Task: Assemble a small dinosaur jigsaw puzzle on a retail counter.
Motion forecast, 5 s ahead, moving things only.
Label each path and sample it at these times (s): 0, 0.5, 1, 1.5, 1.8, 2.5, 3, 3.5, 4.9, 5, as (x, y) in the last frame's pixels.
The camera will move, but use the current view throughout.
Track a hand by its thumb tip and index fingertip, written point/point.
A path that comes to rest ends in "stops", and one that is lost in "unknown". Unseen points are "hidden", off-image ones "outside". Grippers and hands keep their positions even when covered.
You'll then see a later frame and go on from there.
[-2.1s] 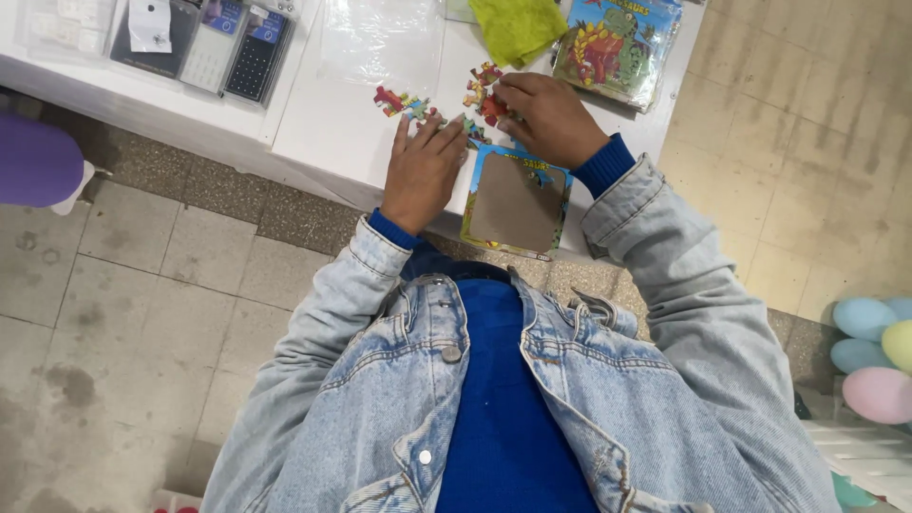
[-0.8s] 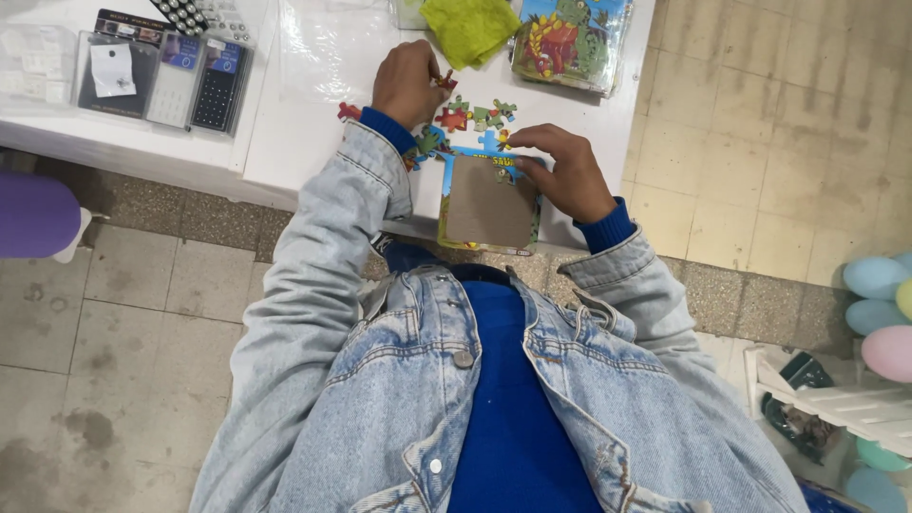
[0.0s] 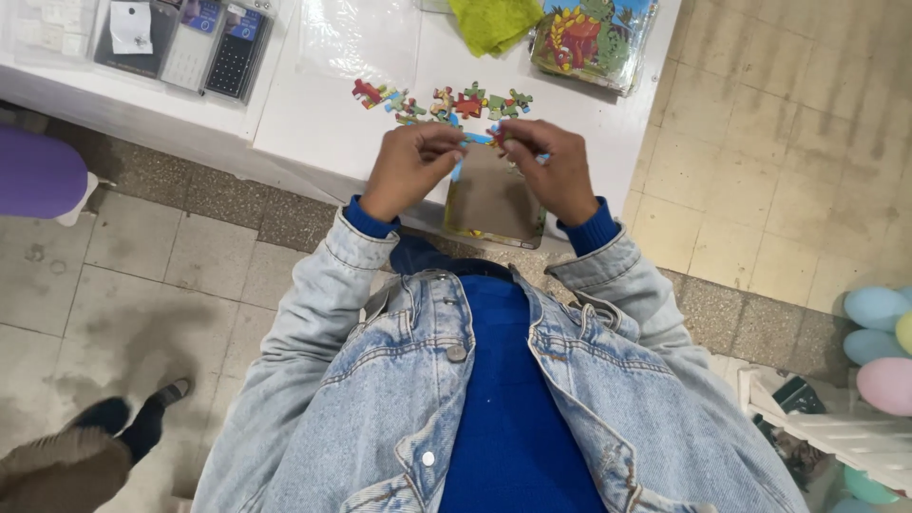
dark red and brown puzzle piece: (497, 140) (538, 145) (538, 175) (536, 177) (539, 183) (518, 180) (500, 183) (510, 191) hidden hidden
left hand: (458, 158)/(463, 137) (463, 190)/(467, 170) (512, 223)/(515, 190) (503, 210)/(517, 189) (487, 259)/(501, 205) (469, 219)/(463, 197) (479, 195)/(491, 180) (378, 125)/(380, 109) (434, 152)/(439, 129) (431, 152)/(431, 122)
right hand: (508, 143)/(499, 122) (549, 150)/(546, 136) (547, 176)/(542, 166) (547, 176)/(543, 167) (552, 188)/(543, 174) (530, 183)/(520, 163) (509, 187)/(513, 171) (517, 192)/(507, 178) (541, 143)/(538, 131) (528, 144)/(530, 129)

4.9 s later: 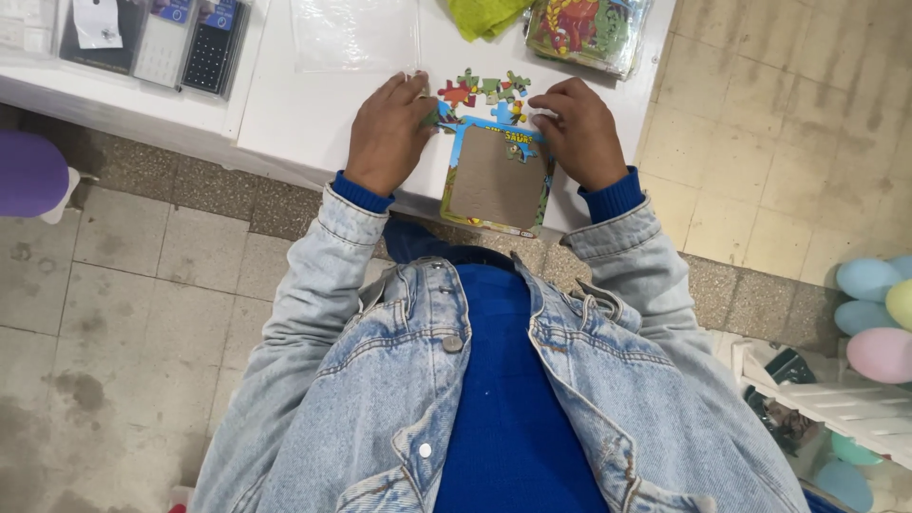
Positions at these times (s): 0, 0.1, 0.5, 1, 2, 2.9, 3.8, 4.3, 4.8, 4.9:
sky-blue corner puzzle piece: (445, 111) (445, 111) (445, 111) (435, 116) (516, 134) (526, 141) (526, 140) (527, 139) (537, 147) (536, 147)
left hand: (427, 129)/(432, 104) (424, 129)/(423, 98) (435, 141)/(437, 113) (413, 146)/(415, 134) (511, 138)/(511, 123) (509, 163)/(517, 156) (510, 156)/(516, 149) (508, 157)/(514, 150) (508, 161)/(520, 142) (506, 158)/(527, 137)
right hand: (537, 118)/(535, 105) (524, 120)/(526, 104) (522, 117)/(528, 100) (516, 138)/(520, 119) (520, 150)/(522, 123) (537, 143)/(543, 133) (529, 156)/(526, 139) (537, 153)/(529, 146) (542, 160)/(546, 148) (538, 161)/(542, 150)

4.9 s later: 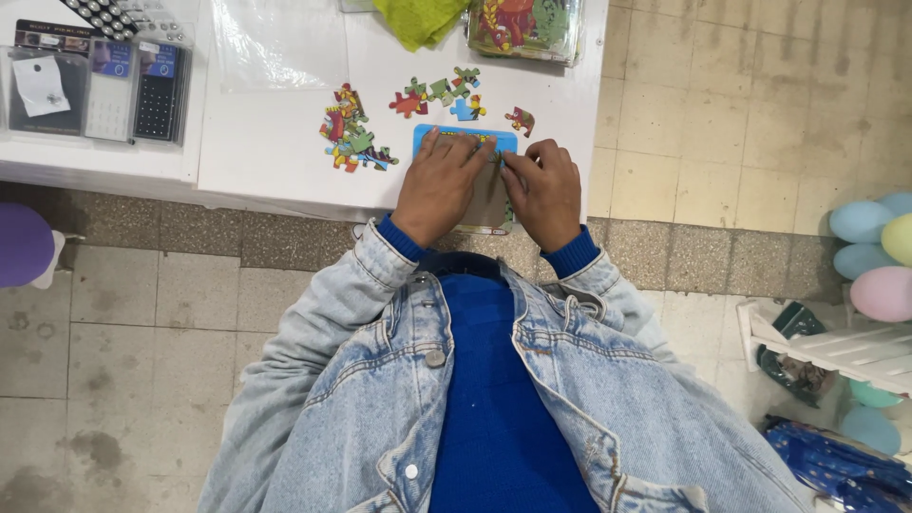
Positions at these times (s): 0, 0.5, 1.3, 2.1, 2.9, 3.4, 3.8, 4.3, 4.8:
plain green puzzle piece: (361, 140) (361, 140) (361, 140) (361, 140) (361, 140) (361, 140) (407, 158) (467, 181) (481, 206)
left hand: (472, 169)/(490, 145) (481, 172)/(488, 146) (476, 182)/(482, 150) (471, 174)/(479, 153) (452, 179)/(459, 158) (374, 163)/(351, 112) (358, 151)/(362, 123) (478, 203)/(479, 202) (476, 235)/(464, 216)
right hand: (503, 168)/(507, 157) (503, 166)/(510, 158) (494, 172)/(501, 159) (482, 174)/(486, 149) (455, 219)/(466, 164) (452, 223)/(449, 180) (476, 203)/(473, 173) (489, 178)/(481, 162) (494, 200)/(479, 190)

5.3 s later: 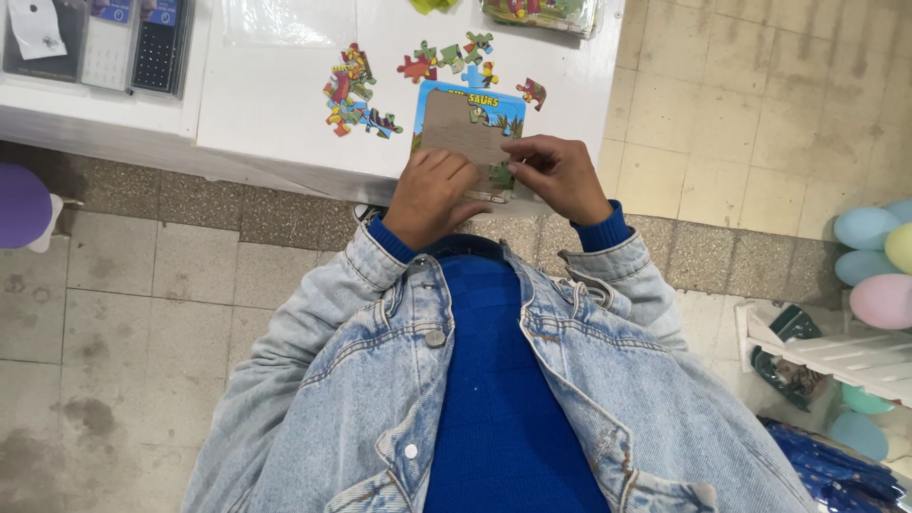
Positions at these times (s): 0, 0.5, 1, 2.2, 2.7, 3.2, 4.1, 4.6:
blue-bordered cardboard puzzle tray: (466, 141) (471, 141) (472, 139) (477, 142) (475, 141) (469, 142) (477, 136) (469, 115)
plain green puzzle piece: (502, 174) (504, 160) (506, 155) (549, 147) hidden hidden (537, 132) (537, 132)
left hand: (493, 206)/(474, 180) (492, 192)/(495, 168) (495, 190)/(496, 170) (477, 175)/(473, 168) (458, 167)/(456, 162) (444, 167)/(443, 161) (409, 137)/(419, 106) (416, 118)/(423, 100)
right hand: (514, 171)/(505, 152) (511, 156)/(507, 138) (508, 168)/(517, 146) (553, 145)/(549, 134) (515, 134)/(509, 114) (491, 156)/(483, 147) (438, 193)/(423, 140) (433, 178)/(423, 121)

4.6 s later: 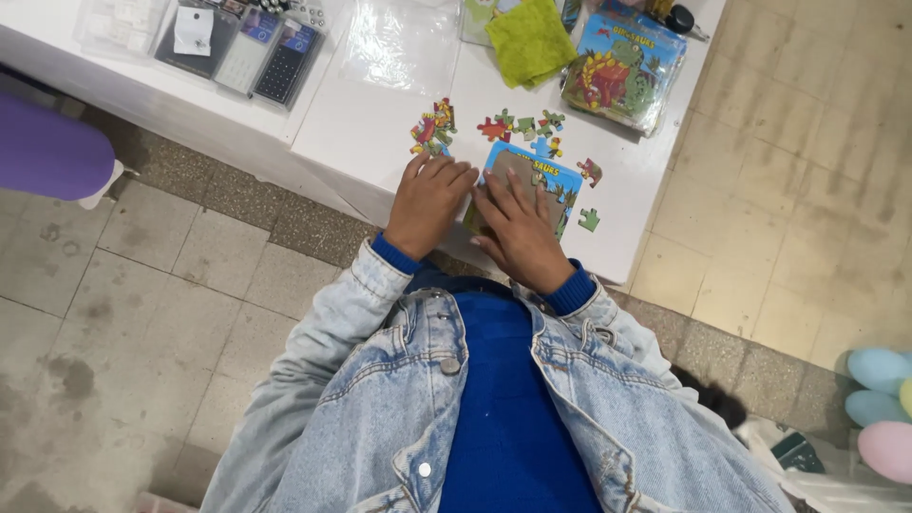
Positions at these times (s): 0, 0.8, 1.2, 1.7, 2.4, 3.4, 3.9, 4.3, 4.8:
orange-red puzzle piece: (494, 130) (484, 133) (451, 146) hidden hidden (457, 170) stops
green and maroon puzzle piece: (504, 118) (504, 118) (504, 118) (498, 118) (489, 168) (480, 188) (444, 151) stops
yellow and red puzzle piece: (443, 110) (443, 110) (443, 110) (443, 110) (443, 110) (443, 110) (443, 110) (441, 123) (445, 141)
left hand: (469, 187)/(478, 173) (468, 135)/(475, 117) (448, 166)/(453, 152) (479, 133)/(494, 113) (472, 170)/(473, 166) (464, 195)/(473, 180) (449, 163)/(441, 145) (435, 129)/(444, 107) (435, 151)/(453, 125)
right hand: (473, 240)/(474, 190) (494, 238)/(505, 187) (491, 239)/(501, 189) (514, 232)/(523, 186) (478, 254)/(508, 188) (497, 214)/(496, 192) (471, 246)/(470, 219) (482, 245)/(476, 222) (478, 242)/(474, 220)

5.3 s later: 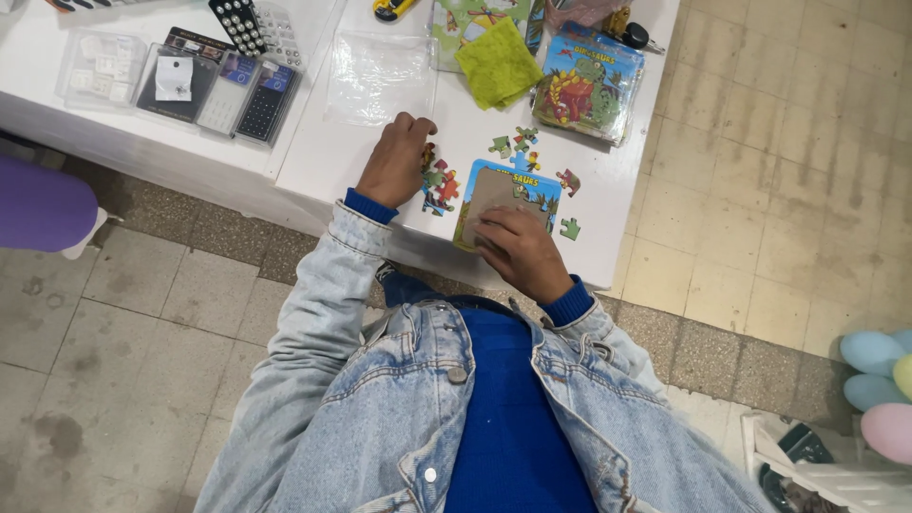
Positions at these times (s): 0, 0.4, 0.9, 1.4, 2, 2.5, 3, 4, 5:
yellow and red puzzle piece: (429, 152) (449, 169) (502, 206) (499, 204) (493, 212) (509, 211) (505, 204) (448, 143) (448, 143)
left hand: (412, 158)/(430, 131) (445, 179)/(453, 153) (493, 205)/(493, 184) (482, 208)/(486, 182) (483, 215)/(486, 200) (475, 217)/(480, 204) (423, 211)/(423, 181) (449, 209)/(441, 192) (407, 185)/(415, 163)
right hand: (479, 246)/(473, 226) (487, 239)/(488, 211) (516, 214)/(517, 190) (531, 205)/(522, 184) (521, 224)/(520, 213) (518, 217)/(512, 205) (516, 201)/(508, 190) (497, 210)/(491, 191) (497, 218)/(490, 200)

